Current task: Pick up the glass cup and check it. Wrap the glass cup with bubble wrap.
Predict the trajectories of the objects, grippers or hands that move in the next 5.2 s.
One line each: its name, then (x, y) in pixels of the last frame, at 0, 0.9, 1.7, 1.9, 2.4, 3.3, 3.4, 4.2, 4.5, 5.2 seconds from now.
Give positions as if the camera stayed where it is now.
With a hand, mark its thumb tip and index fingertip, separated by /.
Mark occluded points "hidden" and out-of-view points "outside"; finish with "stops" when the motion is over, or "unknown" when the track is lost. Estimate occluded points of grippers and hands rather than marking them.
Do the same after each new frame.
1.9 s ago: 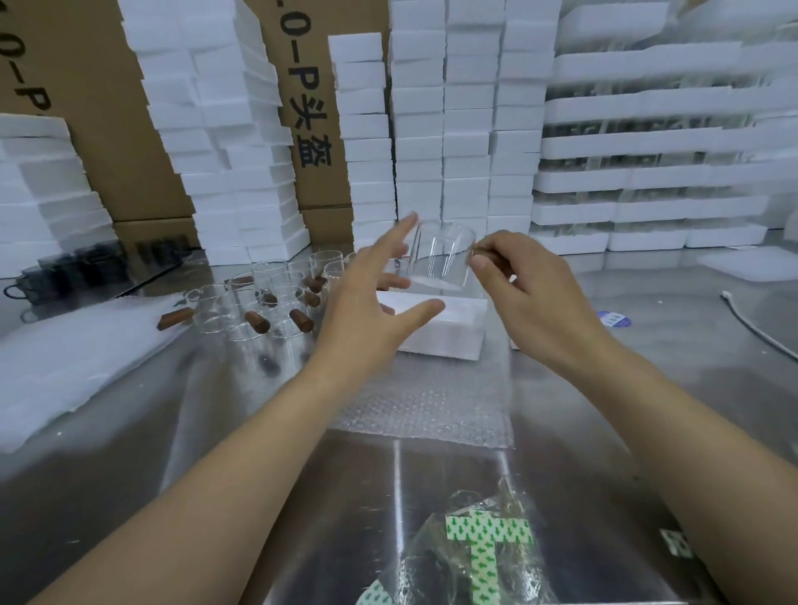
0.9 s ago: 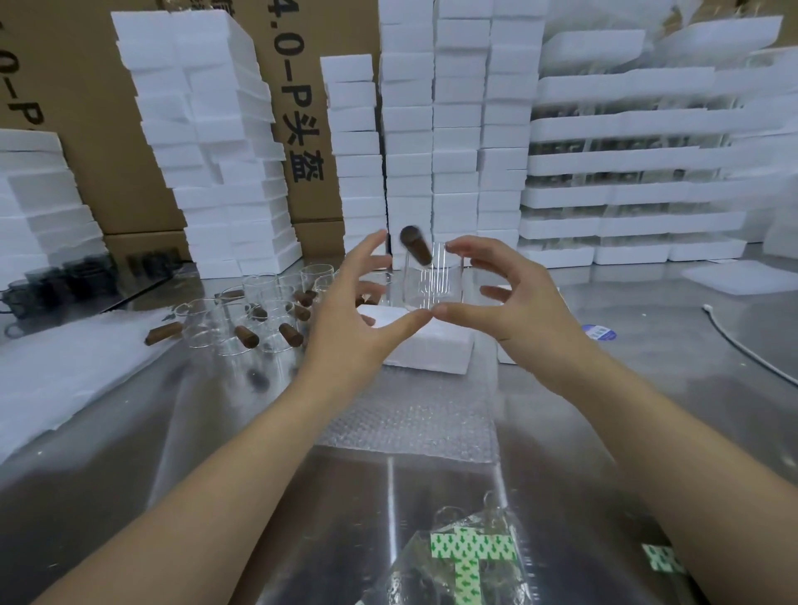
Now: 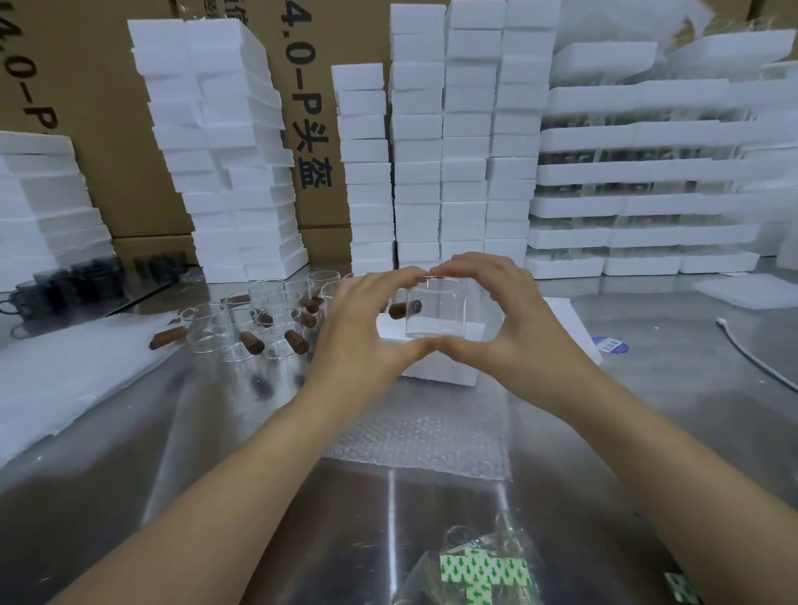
glass cup with wooden handle: (436, 307) (434, 314) (462, 267) (449, 264) (453, 265) (455, 276) (469, 260) (480, 237) (452, 239) (469, 307)
bubble wrap bag: (421, 420) (421, 420) (421, 420) (421, 420) (421, 420) (419, 401) (406, 361) (366, 255) (403, 310) (424, 269)
white foam box base: (430, 353) (430, 353) (432, 296) (438, 282) (438, 327) (447, 343) stops
left hand: (446, 337)/(428, 270) (434, 343)/(421, 270) (407, 322)/(390, 301) (419, 324)/(398, 296) (400, 330)/(390, 281) (453, 376)/(427, 380) (414, 311)/(410, 323) (390, 277)/(389, 282) (390, 290)/(392, 293) (473, 306)/(474, 297)
right hand: (435, 338)/(438, 268) (471, 314)/(457, 309) (489, 290)/(487, 282) (482, 290)/(479, 275) (483, 289)/(480, 275) (474, 302)/(473, 299) (485, 290)/(485, 285) (492, 271)/(498, 270) (471, 278)/(478, 280) (462, 322)/(451, 308)

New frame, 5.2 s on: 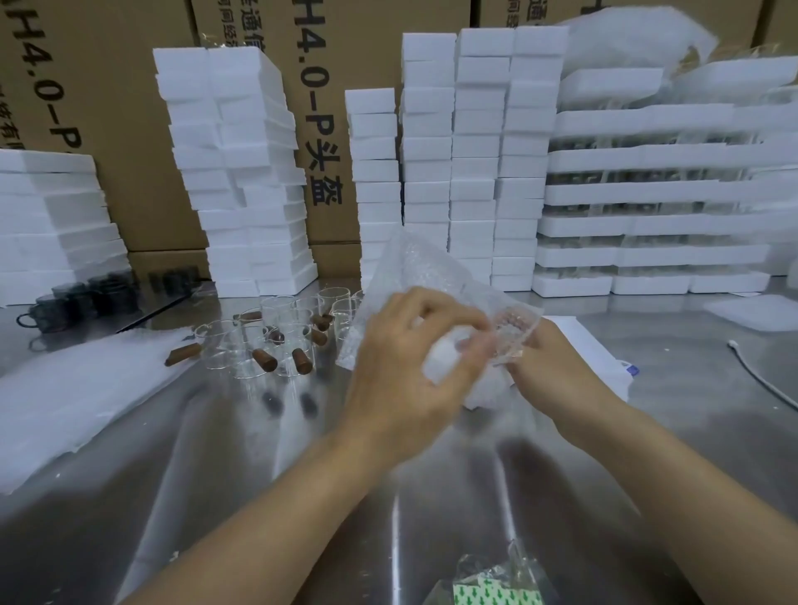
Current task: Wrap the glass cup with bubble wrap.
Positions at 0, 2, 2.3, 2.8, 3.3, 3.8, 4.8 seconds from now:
glass cup with wooden handle: (480, 331) (447, 324) (400, 305) (410, 313) (421, 319) stops
bubble wrap bag: (436, 293) (498, 355) (428, 308) (429, 316) (436, 319) (444, 315) (433, 315)
left hand: (486, 332)/(486, 322) (443, 328)/(426, 302) (379, 282)/(395, 284) (392, 288)/(411, 294) (417, 301)/(429, 304) (417, 299)/(423, 302) (415, 297)/(433, 308)
right hand: (473, 345)/(462, 331) (459, 358)/(446, 346) (477, 308)/(473, 323) (440, 345)/(504, 238) (466, 328)/(470, 320) (472, 316)/(475, 299) (483, 290)/(454, 294)

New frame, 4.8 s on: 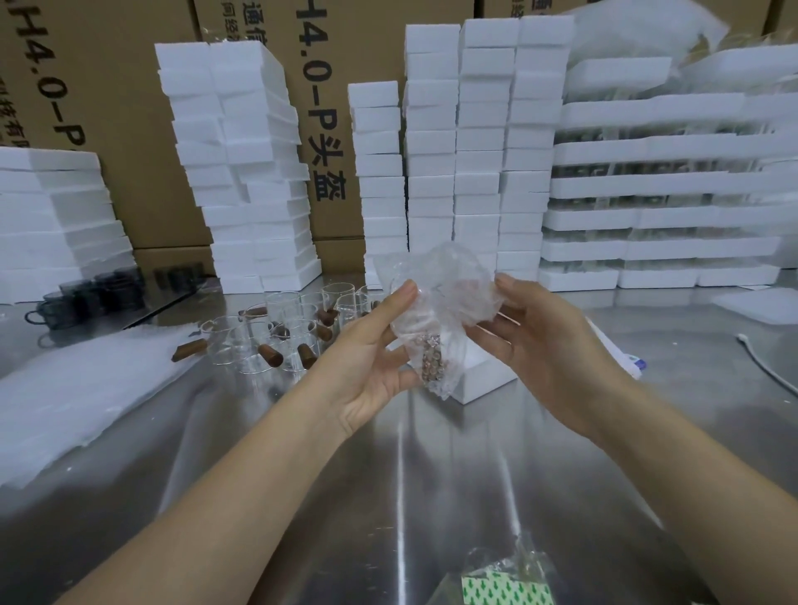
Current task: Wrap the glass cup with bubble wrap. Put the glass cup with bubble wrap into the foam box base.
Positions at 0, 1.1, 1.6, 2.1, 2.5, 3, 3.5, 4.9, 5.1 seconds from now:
glass cup with wooden handle: (428, 318) (426, 324) (378, 287) (413, 322) (420, 330) (425, 352) (414, 361) (417, 370) (417, 370)
bubble wrap bag: (439, 309) (426, 324) (385, 285) (423, 321) (432, 328) (435, 348) (424, 358) (425, 368) (425, 368)
white foam box base: (470, 371) (470, 371) (436, 369) (439, 391) (446, 399) stops
white foam box lid: (605, 353) (605, 353) (605, 353) (605, 353) (605, 353) (605, 353) (605, 353) (414, 304) (408, 310)
left hand: (421, 291)/(439, 302) (428, 296)/(436, 311) (386, 287)/(378, 280) (432, 342)/(410, 305) (435, 345)/(412, 308) (429, 368)/(421, 335) (399, 323)/(415, 327) (383, 277)/(392, 288) (380, 295)/(364, 269)
right hand: (490, 284)/(460, 288) (479, 356)/(430, 308) (463, 369)/(480, 384) (487, 374)/(505, 383) (461, 352)/(473, 339) (461, 354)/(479, 351) (460, 359)/(467, 355) (488, 321)/(470, 309) (484, 328)/(477, 288)

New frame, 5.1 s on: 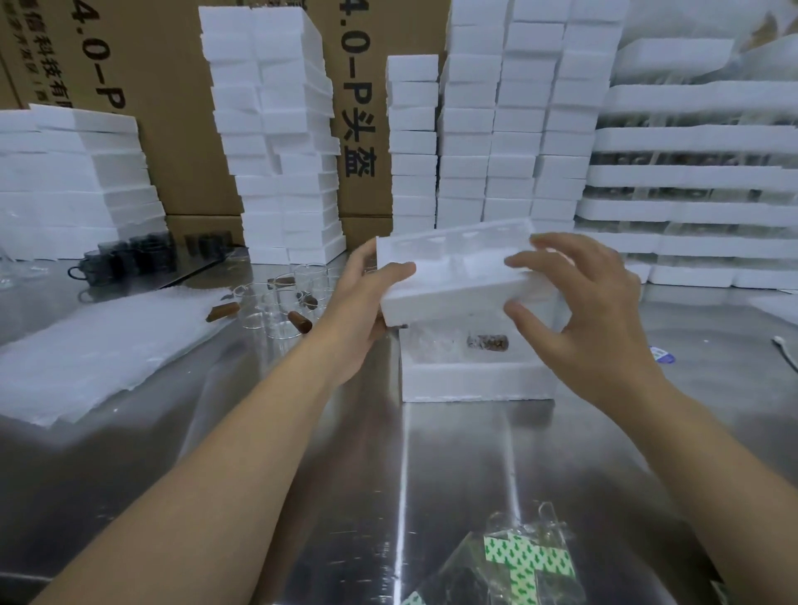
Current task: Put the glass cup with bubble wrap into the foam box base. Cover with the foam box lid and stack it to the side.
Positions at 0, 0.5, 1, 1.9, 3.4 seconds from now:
white foam box lid: (461, 271) (485, 273) (482, 313) (483, 320) (471, 328)
left hand: (414, 268)/(397, 242) (398, 242)/(407, 233) (422, 266)/(429, 281) (431, 295)/(420, 309) (429, 297)/(412, 288)
right hand: (515, 307)/(512, 267) (560, 248)/(551, 251) (545, 285)/(536, 304) (536, 293)/(529, 301) (527, 291)/(512, 286)

